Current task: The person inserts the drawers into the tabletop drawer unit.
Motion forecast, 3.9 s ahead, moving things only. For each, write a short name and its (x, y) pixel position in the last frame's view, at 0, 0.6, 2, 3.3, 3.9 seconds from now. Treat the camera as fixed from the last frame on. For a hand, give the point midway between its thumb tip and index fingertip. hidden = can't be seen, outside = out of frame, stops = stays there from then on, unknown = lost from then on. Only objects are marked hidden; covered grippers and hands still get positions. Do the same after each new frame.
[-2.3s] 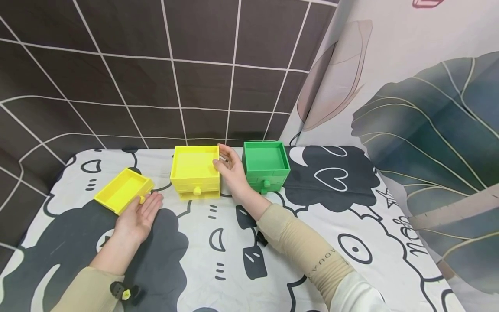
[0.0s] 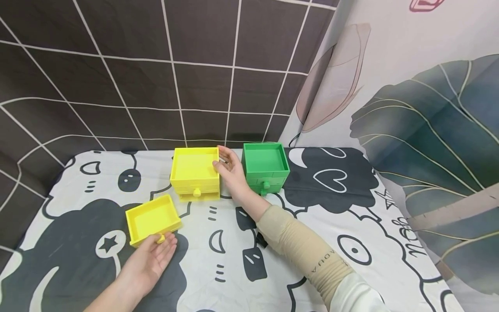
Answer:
yellow plastic drawer: (154, 219) (176, 226) (198, 212) (197, 203) (198, 197)
left hand: (167, 234) (187, 244) (206, 231) (204, 216) (205, 200)

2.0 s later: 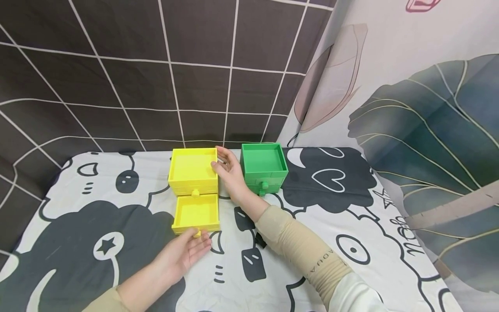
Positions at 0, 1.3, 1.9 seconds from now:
yellow plastic drawer: (196, 213) (195, 204) (196, 198)
left hand: (204, 232) (202, 217) (204, 201)

